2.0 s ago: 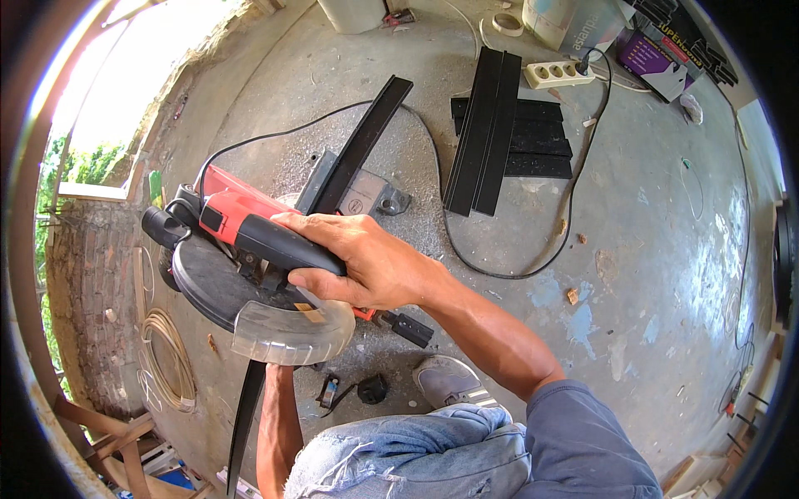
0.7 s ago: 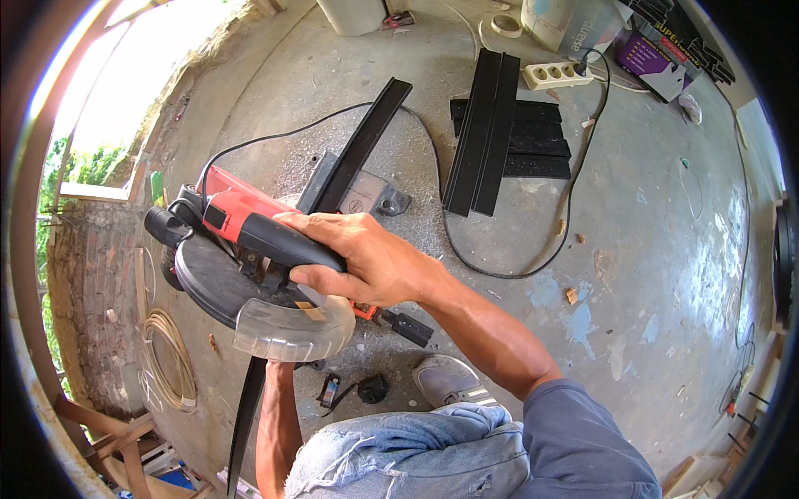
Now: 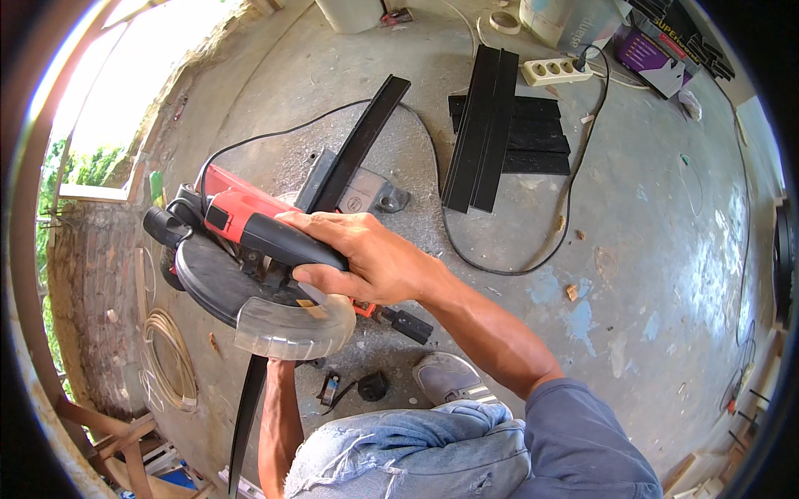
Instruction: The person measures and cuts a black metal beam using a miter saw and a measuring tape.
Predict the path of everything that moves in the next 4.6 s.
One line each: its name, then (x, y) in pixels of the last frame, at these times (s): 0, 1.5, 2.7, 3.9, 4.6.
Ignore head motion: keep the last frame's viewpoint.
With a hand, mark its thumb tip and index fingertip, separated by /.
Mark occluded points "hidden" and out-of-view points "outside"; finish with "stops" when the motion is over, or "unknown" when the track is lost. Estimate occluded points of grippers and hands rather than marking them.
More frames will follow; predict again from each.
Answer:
red and black miter saw: (257, 259) (234, 264) (239, 255) (237, 260) (237, 266)
long black metal beam: (255, 377) (274, 357) stops
left hand: (286, 315)/(271, 302) (320, 282)/(306, 271) stops
right hand: (305, 281)/(285, 219) (217, 139)/(270, 187) (229, 136)/(283, 183) (237, 142)/(286, 187) (238, 154)/(290, 198)

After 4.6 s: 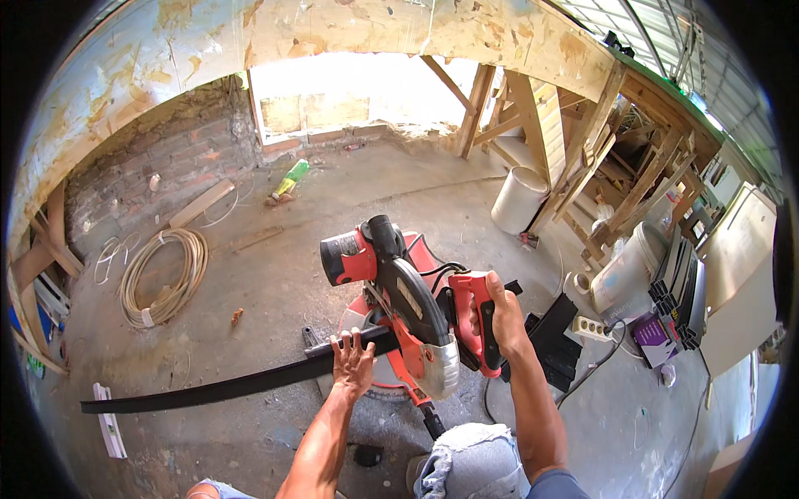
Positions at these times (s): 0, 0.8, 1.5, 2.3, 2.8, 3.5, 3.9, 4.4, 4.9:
right hand: (496, 272)/(473, 307) (499, 276)/(470, 307) (498, 278)/(471, 311) (496, 286)/(468, 313) (492, 288)/(467, 318) (489, 281)/(462, 310) (483, 274)/(461, 316) (484, 278)/(458, 313) (484, 281)/(465, 319)

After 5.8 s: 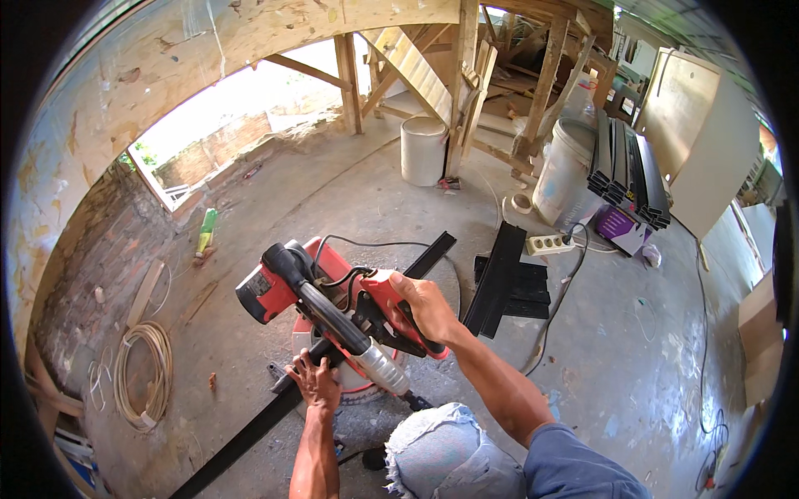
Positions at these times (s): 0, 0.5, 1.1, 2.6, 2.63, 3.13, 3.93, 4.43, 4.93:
red and black miter saw: (335, 322) (336, 322) (336, 323) (331, 309) (327, 305) (311, 287) stops
long black metal beam: (285, 402) (286, 400) (285, 400) (267, 409) (264, 412) (255, 421) (241, 431) (298, 482) (288, 485)
short black metal beam piece: hidden hidden hidden (443, 260) (443, 260) (443, 260) (393, 287) (451, 264) (319, 306)
left hand: (335, 375)/(326, 361) (335, 373)/(326, 361) (334, 375)/(325, 362) (332, 374)/(324, 358) (330, 373)/(322, 358) (325, 374)/(320, 362) (265, 443)/(251, 422) (310, 493)/(300, 472) (327, 434)/(300, 391)
right hand: (397, 272)/(392, 306) (401, 278)/(396, 313) (399, 280)/(396, 315) (352, 231)/(367, 274) (342, 224)/(359, 267) (297, 180)/(302, 202) (407, 277)/(412, 286) (456, 258)/(450, 252) (373, 349)/(365, 328)

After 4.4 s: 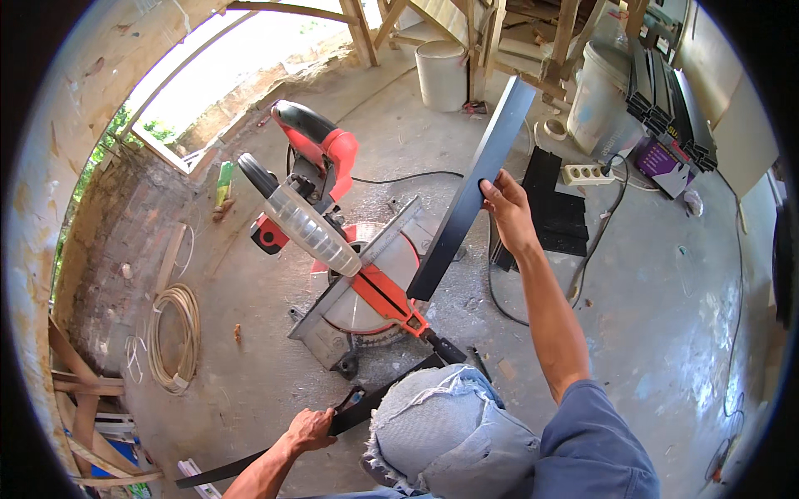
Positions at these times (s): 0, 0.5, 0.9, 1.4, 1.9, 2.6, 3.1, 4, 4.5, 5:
short black metal beam piece: (474, 190) (313, 242) (200, 390) (162, 409) (152, 416) (159, 409) (179, 405) (167, 404) (158, 413) (170, 407)
black and yellow tape measure: (389, 411) (389, 411) (389, 411) (403, 408) (401, 423) (191, 371) (216, 368) (389, 354) (370, 367) (355, 355)
left hand: (334, 442)/(324, 419) (337, 384)/(309, 337) (207, 377)/(210, 353) (140, 397)/(145, 379) (143, 397)/(146, 377) (172, 377)/(179, 361) (193, 365)/(194, 361) (146, 374)/(179, 343) (142, 386)/(172, 347) (126, 405)/(141, 369)
right hand: (481, 183)/(474, 177) (377, 288)/(368, 264) (274, 380)/(258, 364) (420, 420)/(407, 418) (421, 419)/(393, 420) (188, 376)/(199, 354) (217, 381)/(224, 344) (386, 351)/(379, 340) (365, 364)/(361, 350) (357, 360)/(345, 342)

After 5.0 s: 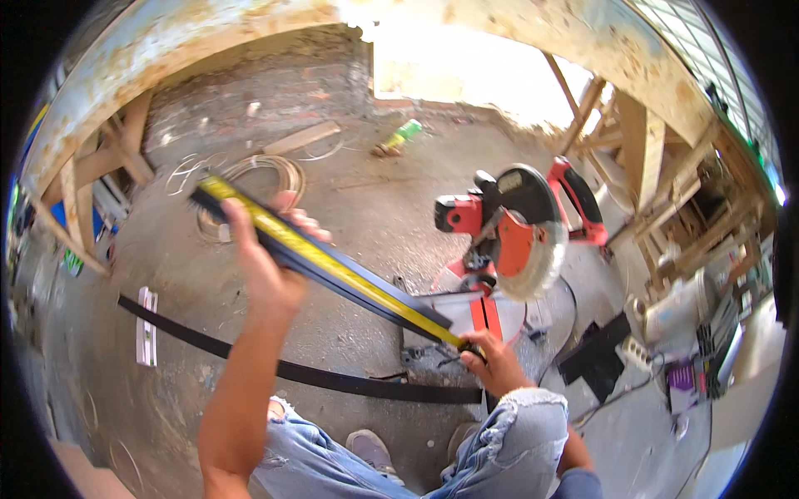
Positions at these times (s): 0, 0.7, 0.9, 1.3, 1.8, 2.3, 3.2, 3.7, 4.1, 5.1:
red and black miter saw: (503, 243) (503, 243) (503, 243) (503, 243) (503, 243) (503, 243) (503, 243) (503, 243) (499, 247) (507, 286)
short black metal beam piece: (318, 264) (300, 274) (297, 270) (300, 274) (329, 277) (399, 311) (410, 312) (391, 314) (395, 314) (398, 316)
black and yellow tape measure: (473, 353) (505, 326) (504, 325) (490, 330) hidden hidden hidden hidden hidden (423, 450)
left hand: (227, 206)/(289, 199) (164, 217)/(211, 195) (161, 216)/(208, 194) (167, 222)/(233, 197) (236, 218)/(284, 223) (304, 280)/(324, 279) (352, 305)/(333, 305) (441, 325)/(444, 309) (445, 323)/(447, 305) (453, 324)/(454, 306)
right hand: (463, 357)/(464, 338) (489, 336)/(495, 314) (487, 337)/(494, 313) (475, 341)/(478, 316) (443, 439)/(445, 423) (452, 338)/(449, 342) (453, 310)/(448, 323) (563, 284)/(557, 291) (566, 194)/(574, 179) (575, 310)/(597, 289)

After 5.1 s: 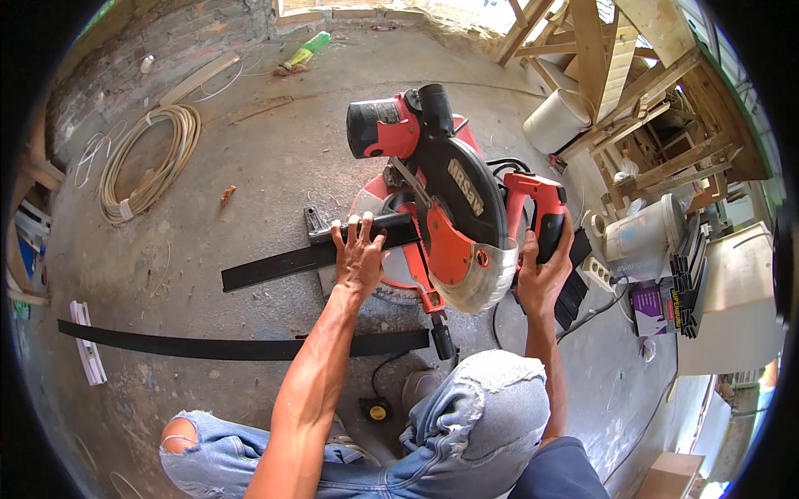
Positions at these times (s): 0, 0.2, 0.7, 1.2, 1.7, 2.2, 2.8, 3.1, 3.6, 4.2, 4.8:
red and black miter saw: (443, 206) (443, 206) (445, 204) (442, 205) (444, 206) (444, 207) (444, 193) stops
right hand: (534, 235)/(561, 210) (535, 236)/(561, 210) (536, 233)/(562, 207) (534, 230)/(562, 208) (540, 227)/(554, 220) (545, 202)/(534, 205) (565, 157)/(529, 189) (559, 146)/(531, 180) (557, 151)/(530, 183) (557, 152)/(527, 182) (559, 155)/(526, 189)

